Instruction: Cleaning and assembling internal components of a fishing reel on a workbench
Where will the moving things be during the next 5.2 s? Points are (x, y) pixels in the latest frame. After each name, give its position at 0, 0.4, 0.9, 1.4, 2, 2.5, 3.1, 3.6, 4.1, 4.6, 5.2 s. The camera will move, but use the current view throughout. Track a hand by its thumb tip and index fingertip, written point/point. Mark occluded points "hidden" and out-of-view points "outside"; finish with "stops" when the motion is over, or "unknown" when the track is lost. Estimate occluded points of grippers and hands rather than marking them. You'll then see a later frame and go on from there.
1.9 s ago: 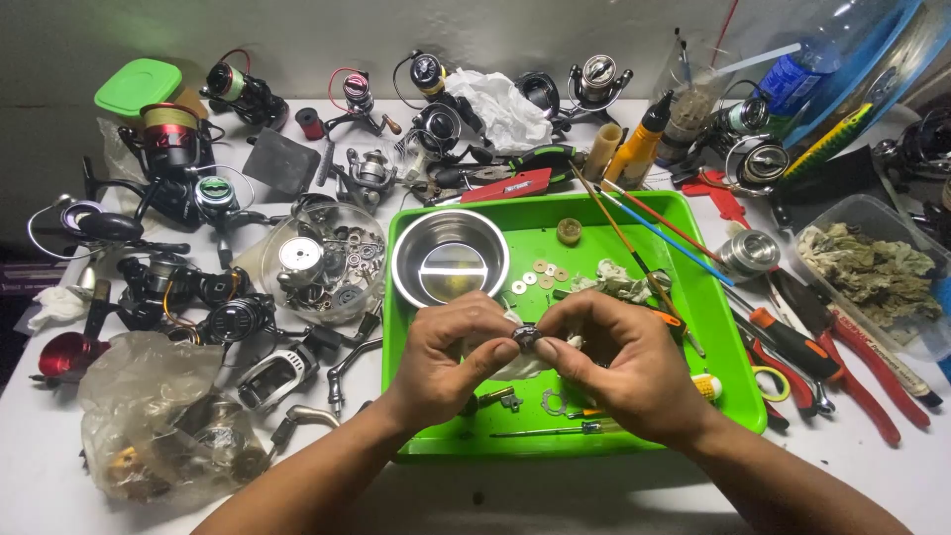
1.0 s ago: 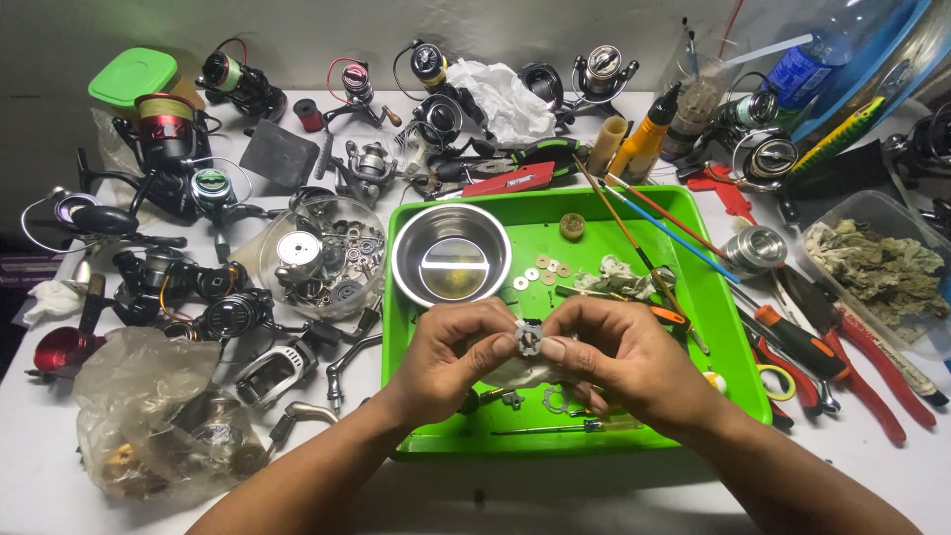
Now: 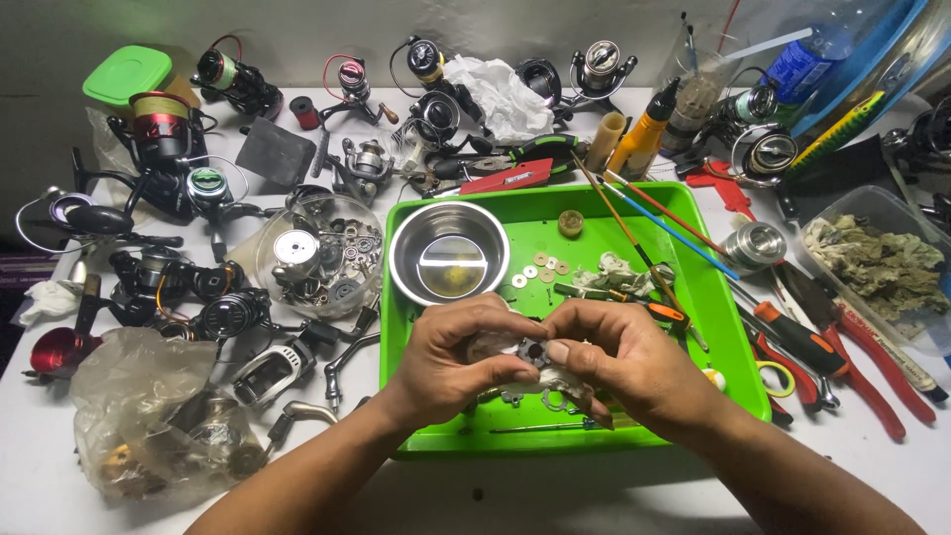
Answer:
small black roller clutch bearing: (533, 352) (535, 353) (536, 353) (541, 357) (538, 351) (535, 349) (522, 338) (512, 329) (509, 328) (512, 339) (523, 346)
crumpled white cleaning tissue: (541, 380) (550, 383) (553, 383) (556, 383) (551, 379) (544, 382) (527, 379) (514, 374) (497, 508) (526, 498) (526, 498)
left hand: (535, 371)/(539, 333) (535, 374)/(539, 326) (537, 371)/(541, 327) (542, 372)/(549, 332) (532, 367)/(539, 326) (531, 367)/(535, 325) (525, 353)/(526, 319) (505, 327)/(506, 332) (493, 321)/(500, 337) (507, 324)/(507, 345) (509, 358)/(517, 351)
right hand: (550, 352)/(540, 358) (548, 350)/(545, 355) (548, 348)/(552, 356) (552, 351)/(556, 361) (556, 347)/(547, 354) (554, 359)/(538, 357) (548, 365)/(528, 353) (532, 373)/(517, 370) (532, 506)/(531, 509) (520, 358)/(529, 323) (535, 364)/(519, 324)

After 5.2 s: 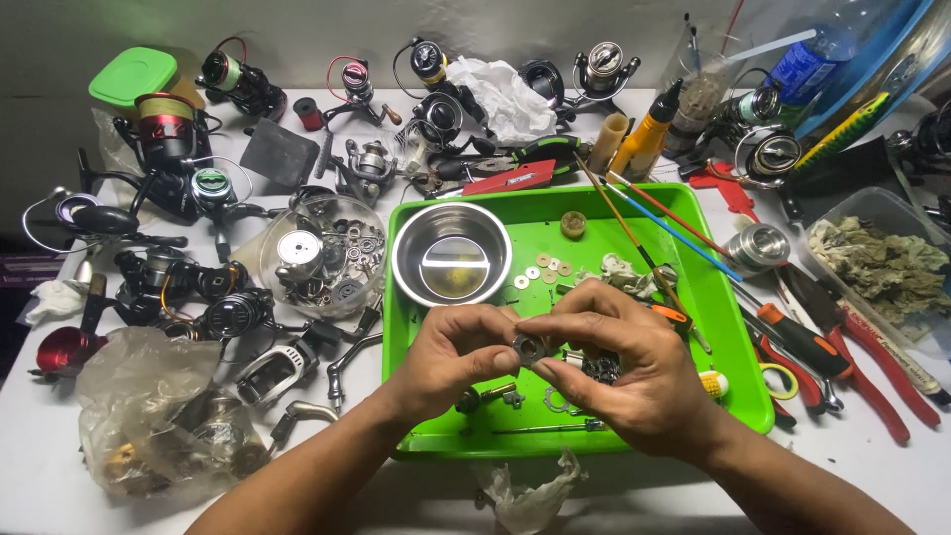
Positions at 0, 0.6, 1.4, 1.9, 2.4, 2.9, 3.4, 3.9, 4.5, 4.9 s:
left hand: (513, 359)/(521, 352) (517, 375)/(518, 350) (522, 355)/(525, 346) (525, 363)/(521, 356) (522, 364)/(513, 358) (537, 369)/(519, 324) (536, 355)/(532, 314) (539, 362)/(535, 315) (540, 367)/(536, 324) (538, 368)/(533, 324)
right hand: (540, 365)/(523, 325) (536, 376)/(520, 330) (547, 353)/(535, 326) (547, 353)/(534, 342) (538, 361)/(525, 333) (545, 350)/(530, 332) (556, 336)/(531, 332) (559, 336)/(525, 340) (559, 346)/(544, 315) (552, 355)/(542, 335)

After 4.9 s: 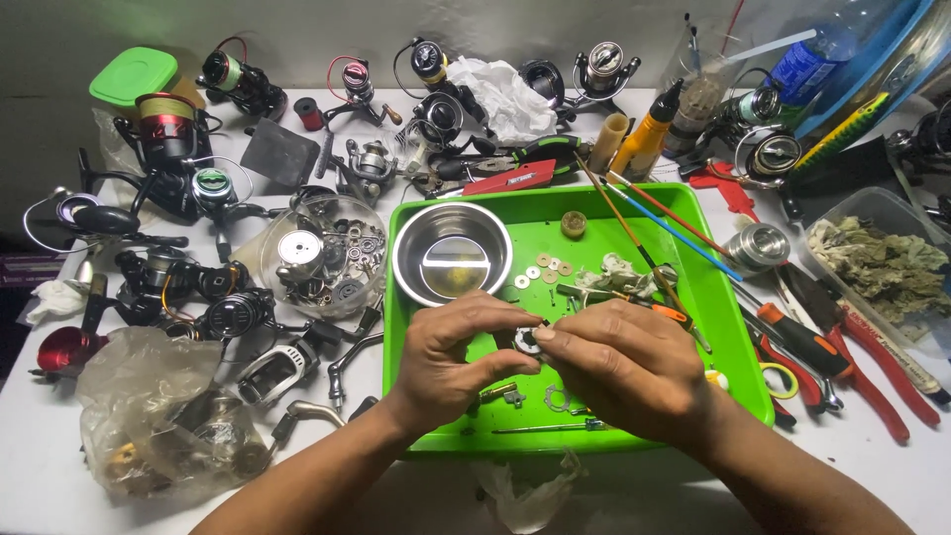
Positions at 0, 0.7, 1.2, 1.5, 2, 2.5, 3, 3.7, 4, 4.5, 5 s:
small black roller clutch bearing: (528, 340) (533, 328) (530, 326) (529, 327) (529, 326) (528, 324) (528, 325) (530, 318) stops
thin notched bearing cover plate: (526, 340) (531, 326) (529, 324) (527, 326) (527, 325) (527, 322) (527, 325) (528, 316) stops
left hand: (538, 367)/(533, 323) (535, 343)/(540, 310) (532, 345)/(539, 310) (533, 344)/(540, 315) (532, 343)/(541, 314) (534, 343)/(536, 310) (541, 354)/(531, 310) (535, 336)/(522, 311) (529, 333)/(518, 310) (528, 335)/(518, 307) (531, 337)/(516, 299)
right hand: (552, 354)/(543, 334) (558, 357)/(543, 328) (546, 354)/(539, 325) (548, 358)/(537, 325) (547, 365)/(540, 329) (553, 359)/(542, 324) (553, 339)/(532, 330) (552, 340)/(532, 324) (542, 334)/(530, 322) (544, 332)/(528, 322) (551, 333)/(531, 323)

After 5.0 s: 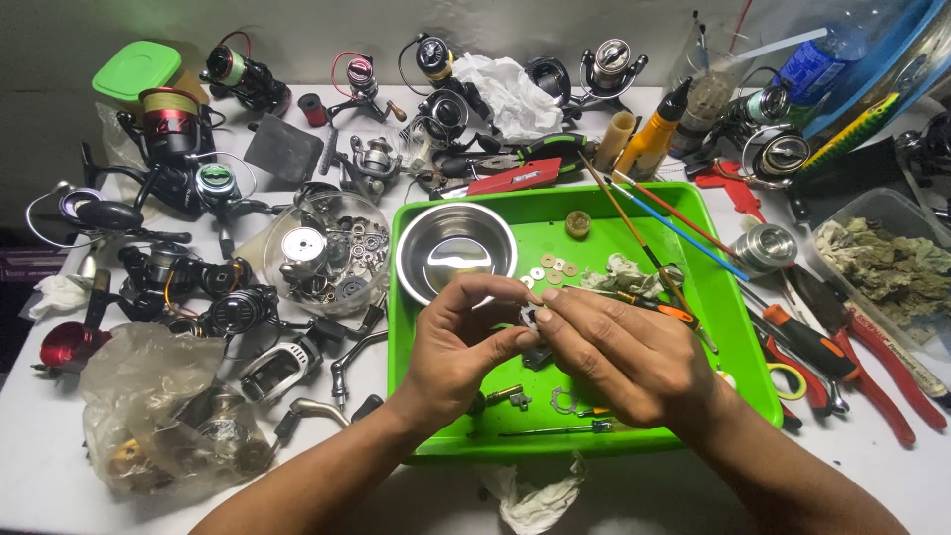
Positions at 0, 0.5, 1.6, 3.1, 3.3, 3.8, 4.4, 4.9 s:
small black roller clutch bearing: (530, 317) (531, 316) (533, 318) (531, 318) (527, 307) (511, 306) (508, 306) (514, 317)
thin notched bearing cover plate: (529, 315) (531, 314) (533, 316) (570, 300) (566, 297) (563, 290) hidden hidden
left hand: (535, 338)/(520, 299) (531, 330)/(520, 310) (525, 325)/(519, 305) (518, 326)/(513, 262) (515, 316)/(510, 253) (500, 311)/(496, 258) (491, 309)/(492, 259) (498, 317)/(498, 253)
right hand: (555, 335)/(536, 324) (547, 335)/(529, 321) (539, 332)/(539, 332) (589, 299)/(579, 303) (586, 293)/(579, 304) (576, 293)/(568, 298) (514, 359)/(505, 349) (552, 305)/(539, 283)

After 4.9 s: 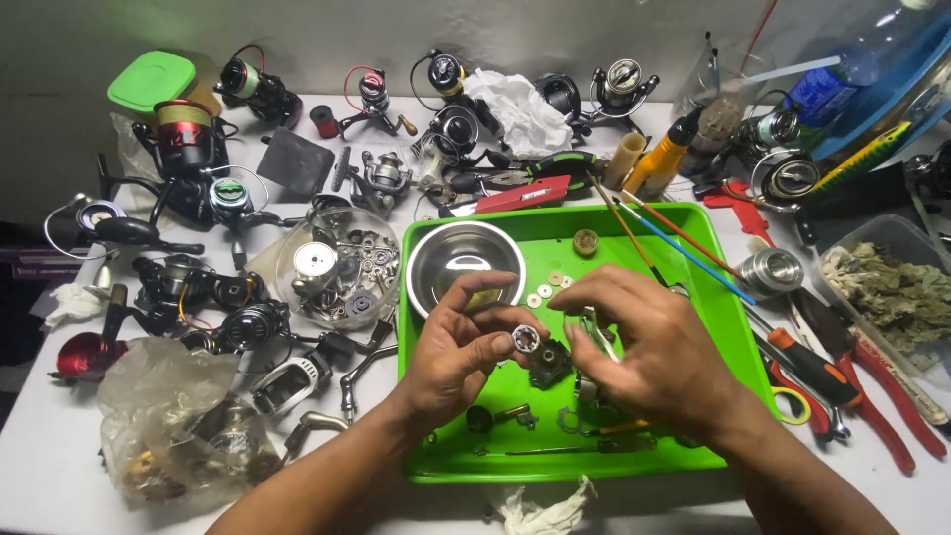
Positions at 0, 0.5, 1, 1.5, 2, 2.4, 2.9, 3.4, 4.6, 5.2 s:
small black roller clutch bearing: (525, 339) (536, 363) (543, 363) (541, 362) (540, 364) (539, 367) (532, 361) (535, 375) (538, 374) (548, 388)
metal bearing sleeve ring: hidden hidden (544, 361) (543, 358) (570, 326) (573, 312) (568, 332) hidden hidden hidden
left hand: (509, 339)/(509, 274) (523, 367)/(525, 288) (526, 370)/(530, 293) (526, 371)/(530, 292) (525, 371)/(529, 293) (523, 376)/(532, 295) (517, 368)/(526, 290) (518, 382)/(528, 303) (524, 384)/(530, 300) (526, 389)/(532, 292)
right hand: (562, 331)/(550, 308) (540, 382)/(528, 343) (543, 382)/(531, 353) (542, 380)/(529, 355) (576, 350)/(557, 324) (577, 339)/(565, 302) (574, 357)/(560, 315) (556, 347)/(531, 323) (554, 397)/(533, 347) (556, 399)/(537, 374)

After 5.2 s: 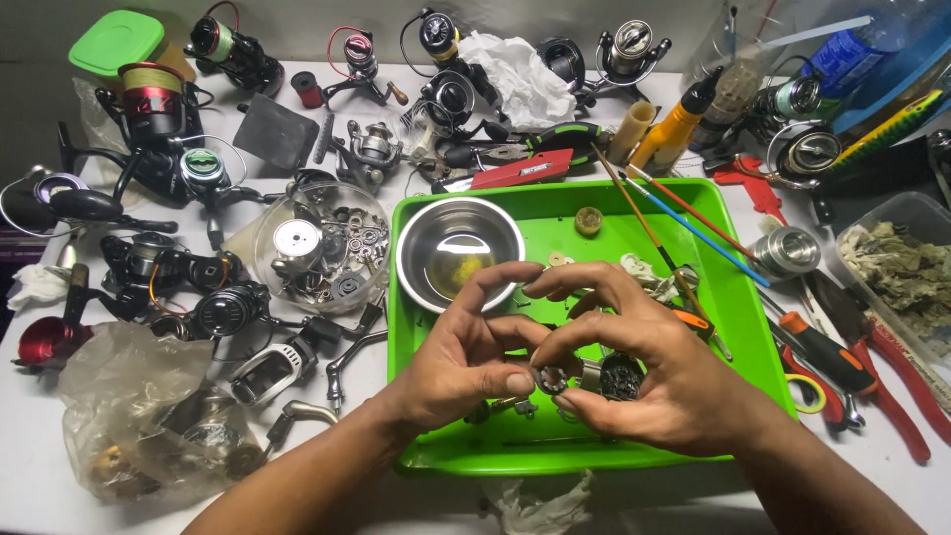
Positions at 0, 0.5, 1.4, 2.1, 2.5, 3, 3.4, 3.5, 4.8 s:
small black roller clutch bearing: (551, 379) (551, 377) (551, 371) (553, 360) (507, 356) (471, 367) (465, 369) stops
left hand: (527, 380)/(534, 274) (530, 379)/(534, 272) (531, 371)/(533, 264) (518, 355)/(526, 255) (445, 302)/(446, 239) (438, 304)/(439, 237) (445, 310)/(448, 230) (444, 309)/(448, 229) (435, 367)/(439, 340)
right hand: (561, 391)/(540, 364) (558, 404)/(538, 356) (561, 386)/(541, 356) (567, 377)/(551, 344) (511, 372)/(500, 345) (482, 382)/(467, 357) (474, 379)/(461, 356) (476, 378)/(465, 357) (488, 370)/(497, 355)

